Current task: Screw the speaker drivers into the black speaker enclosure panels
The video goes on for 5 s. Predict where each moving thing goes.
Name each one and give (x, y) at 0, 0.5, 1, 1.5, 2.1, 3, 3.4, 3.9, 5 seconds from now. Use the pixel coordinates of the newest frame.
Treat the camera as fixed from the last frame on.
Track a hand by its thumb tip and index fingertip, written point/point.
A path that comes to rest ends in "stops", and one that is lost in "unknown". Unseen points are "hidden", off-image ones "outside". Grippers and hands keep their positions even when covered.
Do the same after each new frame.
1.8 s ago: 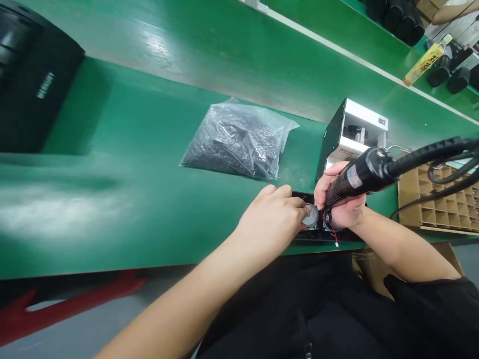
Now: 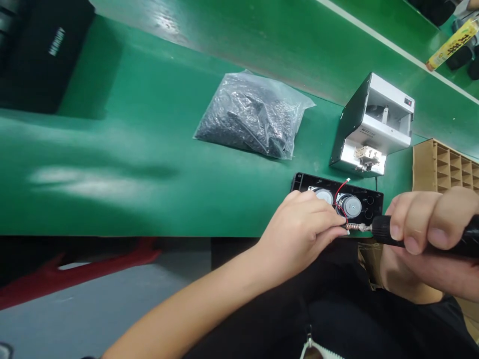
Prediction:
black electric screwdriver: hidden hidden (402, 219) (383, 209) (388, 240) (425, 156) (440, 120) (405, 149) (371, 158)
black speaker enclosure panel: (338, 201) (338, 201) (338, 201) (329, 202) (334, 204) (349, 200) (349, 200) (348, 200) (344, 199)
left hand: (347, 230)/(342, 226) (336, 246)/(333, 255) (305, 228)/(310, 197) (312, 219)/(313, 194) (318, 225)/(316, 189) (329, 220)/(326, 169) (329, 221)/(325, 170) (331, 224)/(321, 163) (337, 226)/(324, 164)

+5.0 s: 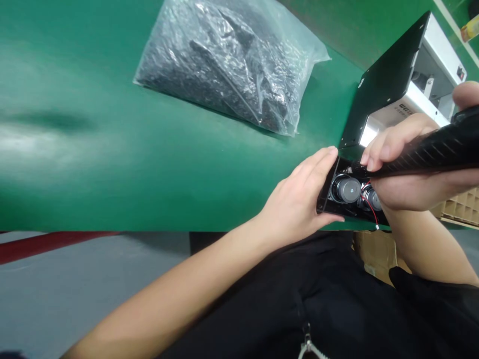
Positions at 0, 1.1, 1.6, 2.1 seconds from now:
black electric screwdriver: (427, 154) outside outside outside
black speaker enclosure panel: (356, 192) (366, 196) (366, 195) (359, 193)
left hand: (343, 222)/(339, 148) (333, 213)/(336, 147) (332, 214)/(336, 147) (339, 220)/(339, 148)

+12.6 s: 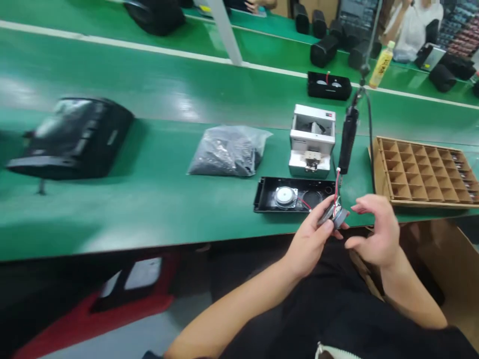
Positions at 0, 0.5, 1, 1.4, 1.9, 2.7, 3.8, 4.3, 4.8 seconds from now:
black electric screwdriver: (348, 138) (348, 138) (348, 138) (348, 138) (348, 138) (348, 138) (348, 138) (371, 131) (321, 115)
round speaker driver with red wire: (284, 196) (284, 196) (281, 198) (282, 200) (282, 202) (281, 198) (277, 191) stops
round speaker driver with red wire: (335, 213) (318, 233) (333, 216) (344, 205) (308, 201) (307, 200) (306, 193) (310, 199) (311, 203)
left hand: (332, 223)/(336, 197) (333, 289)/(313, 199) (292, 213)/(291, 194) (293, 202)/(297, 207) (282, 196)/(283, 203) (278, 196)/(283, 201) (306, 198)/(308, 194) (304, 205)/(309, 194) (303, 212)/(310, 199)

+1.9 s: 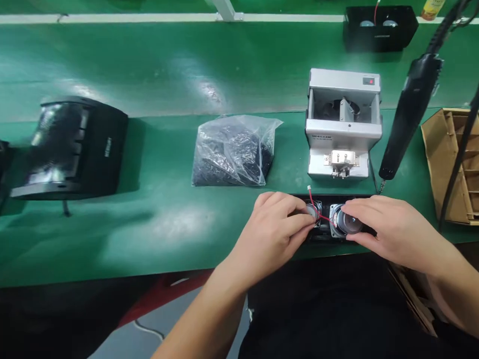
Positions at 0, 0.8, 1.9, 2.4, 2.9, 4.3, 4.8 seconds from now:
black electric screwdriver: (408, 115) (408, 115) (408, 115) outside (432, 94) hidden hidden
round speaker driver with red wire: (309, 213) (308, 212) (302, 205) stops
round speaker driver with red wire: (345, 220) (341, 214) (343, 212) (345, 213) (345, 215) (337, 211) (337, 211)
left hand: (309, 217)/(311, 224) (305, 217)/(312, 221) (344, 224)/(346, 216) (338, 221)/(344, 207) (336, 227)/(345, 212) (339, 220)/(349, 222) unknown
right hand: (351, 230)/(344, 216) (345, 225)/(337, 213) (421, 142)/(452, 103) outside/(460, 111) unknown

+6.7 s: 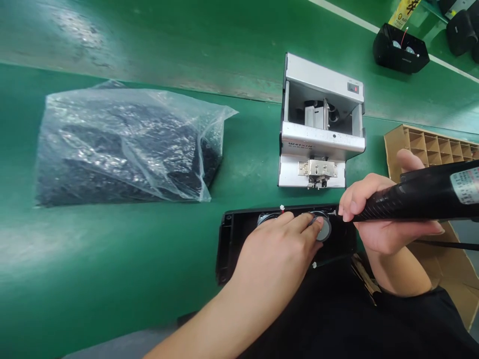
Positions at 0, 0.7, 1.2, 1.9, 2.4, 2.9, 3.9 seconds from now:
black electric screwdriver: (423, 195) (429, 199) (429, 192) (409, 197) outside (456, 184) (462, 181)
left hand: (311, 238)/(318, 224) (310, 236)/(318, 223) (311, 235)/(319, 222) (308, 231)/(316, 227) (309, 233)/(316, 219) (309, 232)/(310, 217) (314, 236)/(312, 218)
right hand: (469, 252)/(397, 160) (465, 250)/(386, 158) (440, 241)/(386, 162) (410, 248)/(372, 164) outside outside outside/(469, 140)

